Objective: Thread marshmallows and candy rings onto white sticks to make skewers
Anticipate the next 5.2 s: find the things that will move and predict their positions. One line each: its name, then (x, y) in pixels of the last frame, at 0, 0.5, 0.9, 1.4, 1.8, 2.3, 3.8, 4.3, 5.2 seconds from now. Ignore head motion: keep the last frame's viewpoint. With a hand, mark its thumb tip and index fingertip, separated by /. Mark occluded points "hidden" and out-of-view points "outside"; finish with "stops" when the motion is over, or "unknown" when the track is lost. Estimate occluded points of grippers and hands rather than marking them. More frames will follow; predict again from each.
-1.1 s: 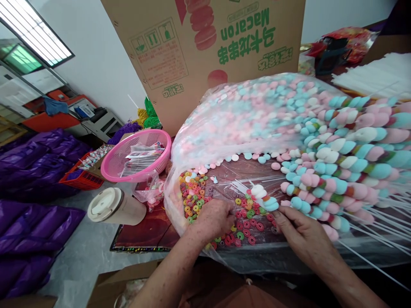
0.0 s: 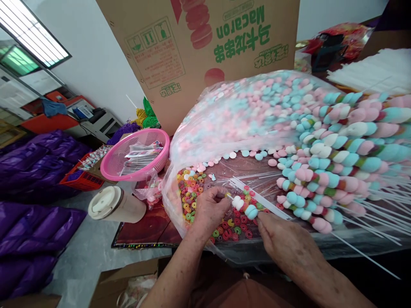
candy skewer with blue base marshmallows: (244, 207) (242, 207) (240, 210) (245, 214) (237, 212) (232, 200) (225, 168) (238, 198) (230, 201)
yellow candy ring: (228, 195) (225, 195) (228, 201) (232, 208) (225, 206) (222, 192) (214, 161) (226, 194) (222, 197)
pale pink marshmallow pair: hidden hidden hidden hidden hidden hidden (216, 184) (213, 189) (214, 195)
left hand: (228, 200)/(230, 197) (224, 202)/(227, 196) (228, 208)/(229, 202) (222, 213)/(223, 214) (224, 203)/(220, 203) (220, 194)/(220, 194) (213, 177)/(219, 180) (218, 189)/(214, 185) (207, 186)/(211, 188)
right hand: (266, 223)/(263, 230) (266, 224)/(262, 229) (265, 226)/(258, 229) (263, 225)/(263, 237) (256, 224)/(253, 232) (246, 213)/(240, 220) (218, 183)/(217, 180) (253, 215)/(253, 225) (252, 220)/(246, 226)

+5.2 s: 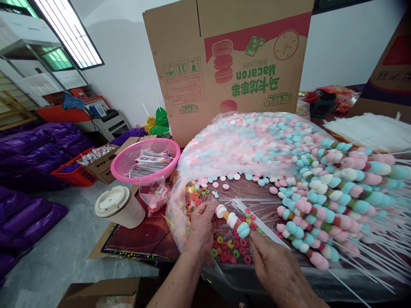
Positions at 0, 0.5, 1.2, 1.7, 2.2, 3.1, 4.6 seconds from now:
candy skewer with blue base marshmallows: (232, 221) (227, 222) (342, 200) (326, 203) stops
left hand: (217, 201)/(219, 204) (229, 199)/(230, 206) (216, 207)/(214, 206) (236, 259)/(233, 242) (240, 227)/(240, 228) (235, 223)/(234, 225) (200, 243)/(199, 217)
right hand: (255, 243)/(248, 250) (251, 251)/(239, 243) (364, 213)/(372, 221) (281, 255)/(272, 254) (297, 252)/(289, 252) (285, 242)/(284, 248) (252, 239)/(245, 235)

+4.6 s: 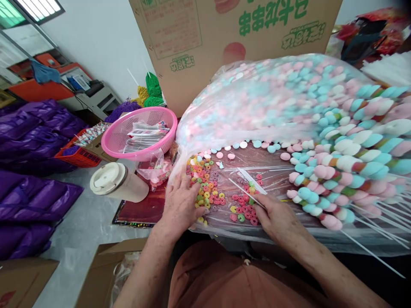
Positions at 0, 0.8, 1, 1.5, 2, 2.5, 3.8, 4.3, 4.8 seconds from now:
white skewer stick with pink base marshmallows: (247, 192) (232, 185) (232, 176) (231, 175) (213, 200) (221, 198) (206, 203) (205, 180) (226, 149)
left hand: (204, 211)/(202, 187) (216, 207)/(214, 210) (226, 209)/(226, 209) (224, 204)/(222, 209) (206, 222)/(203, 223) (203, 218)/(199, 207) (191, 223)/(189, 214) (196, 188)/(194, 177) (216, 156)/(215, 158)
right hand: (259, 205)/(251, 201) (240, 198)/(241, 204) (237, 191)/(240, 197) (240, 185)/(246, 194) (228, 207)/(228, 209) (232, 210)/(233, 215) (221, 208)/(219, 212) (215, 190)/(214, 191) (228, 154)/(230, 153)

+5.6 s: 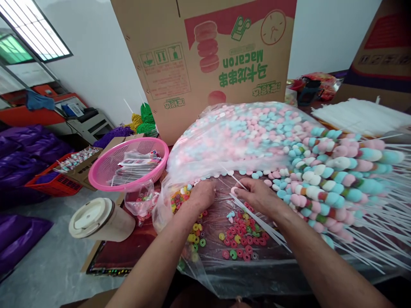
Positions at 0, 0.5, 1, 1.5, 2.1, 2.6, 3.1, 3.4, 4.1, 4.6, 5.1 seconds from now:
white skewer stick with pink base marshmallows: (239, 182) (241, 205) (240, 242) (240, 243) (236, 244) (234, 245) (233, 249) (233, 244) (228, 253) (230, 174) (228, 197)
pink marshmallow pair: hidden (230, 227) (220, 230) (221, 230) (240, 247) (237, 247) (235, 249) (237, 246) (229, 252) (230, 175) (230, 198)
yellow candy ring: hidden hidden hidden hidden hidden hidden (219, 242) (230, 243) (222, 249) (226, 171) (224, 195)
left hand: (214, 190)/(216, 191) (238, 235)/(234, 219) (229, 236)/(222, 227) (226, 236)/(227, 228) (242, 257)/(249, 249) (206, 232)/(209, 231) (221, 249)/(227, 246) (200, 234)/(203, 226) (215, 245)/(215, 243) (197, 185)/(199, 184) (202, 189)/(203, 184)
right hand: (234, 190)/(237, 197) (235, 223)/(233, 229) (266, 265)/(243, 244) (268, 270)/(247, 246) (258, 264)/(243, 256) (245, 260)/(241, 268) (254, 269)/(241, 266) (245, 257)/(238, 263) (245, 265)/(235, 270) (231, 180)/(228, 180) (227, 200)/(223, 196)

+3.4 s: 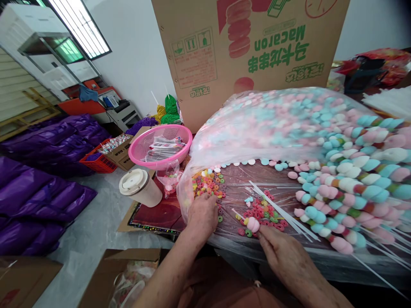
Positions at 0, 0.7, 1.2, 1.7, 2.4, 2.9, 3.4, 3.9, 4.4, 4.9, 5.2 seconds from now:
white skewer stick with pink base marshmallows: (249, 222) (244, 226) (251, 162) (249, 181) (266, 191) (265, 194) (262, 215) (253, 214) (247, 212) (253, 218) (248, 224)
pink marshmallow pair: (253, 225) (245, 228) (252, 162) (250, 182) (268, 194) (267, 195) (264, 217) (255, 216) (249, 214) (255, 222) (254, 229)
yellow candy ring: (246, 222) (238, 224) (248, 158) (244, 178) (261, 187) (260, 189) (256, 212) (250, 210) (244, 209) (247, 218) (248, 223)
white marshmallow pair: hidden hidden hidden (220, 170) (252, 197) (249, 200) (239, 197) (245, 202) (243, 201) (251, 212) (242, 218)
left hand: (218, 209)/(222, 204) (234, 216)/(233, 216) (217, 170)/(219, 170) (222, 171)/(223, 168) (256, 197)/(257, 190) (259, 203)/(256, 195) (241, 202)/(241, 192) (242, 209)/(247, 197) (241, 187)/(244, 190) (246, 200)/(253, 205) (216, 211)/(218, 214)
right hand: (260, 234)/(253, 239) (260, 240)/(250, 243) (252, 167)/(249, 167) (247, 183)/(243, 180) (260, 201)/(253, 197) (261, 205)/(255, 205) (278, 230)/(268, 229) (268, 231)/(257, 228) (252, 221)/(253, 238) (258, 226)/(249, 229) (262, 233)/(265, 250)

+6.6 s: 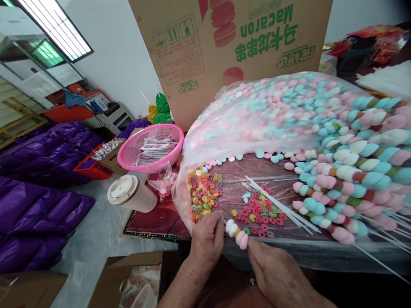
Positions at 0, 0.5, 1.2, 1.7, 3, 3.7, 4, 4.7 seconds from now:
white skewer stick with pink base marshmallows: (238, 234) (238, 236) (249, 231) (244, 230) (229, 158) (261, 173) (263, 207) (262, 207)
pink marshmallow pair: (242, 240) (243, 242) (255, 237) (250, 237) (233, 162) (265, 183) (278, 218) (276, 217)
yellow candy ring: (237, 233) (237, 235) (248, 231) (244, 230) hidden (262, 177) (269, 212) (268, 212)
white marshmallow pair: (231, 228) (232, 230) (243, 226) (238, 224) (225, 156) (260, 170) (260, 206) (261, 205)
red candy ring: hidden hidden (236, 221) (231, 219) hidden (257, 162) (252, 202) (253, 201)
green candy ring: hidden hidden (219, 211) (222, 210) (221, 151) (256, 158) (249, 199) (249, 198)
blue marshmallow pair: hidden hidden hidden hidden (220, 168) (243, 192) stops
left hand: (222, 221)/(226, 214) (223, 228)/(229, 224) (220, 214)/(221, 216) (224, 210)/(221, 208) (222, 167)/(223, 168) (250, 196)/(244, 188) (240, 194)/(235, 187) (244, 201)/(240, 189)
right hand: (255, 253)/(247, 255) (256, 254)/(244, 256) (260, 242)/(259, 256) (257, 246)/(253, 257) (227, 164)/(228, 168) (256, 194)/(251, 192) (290, 229)/(276, 228) (286, 229)/(279, 232)

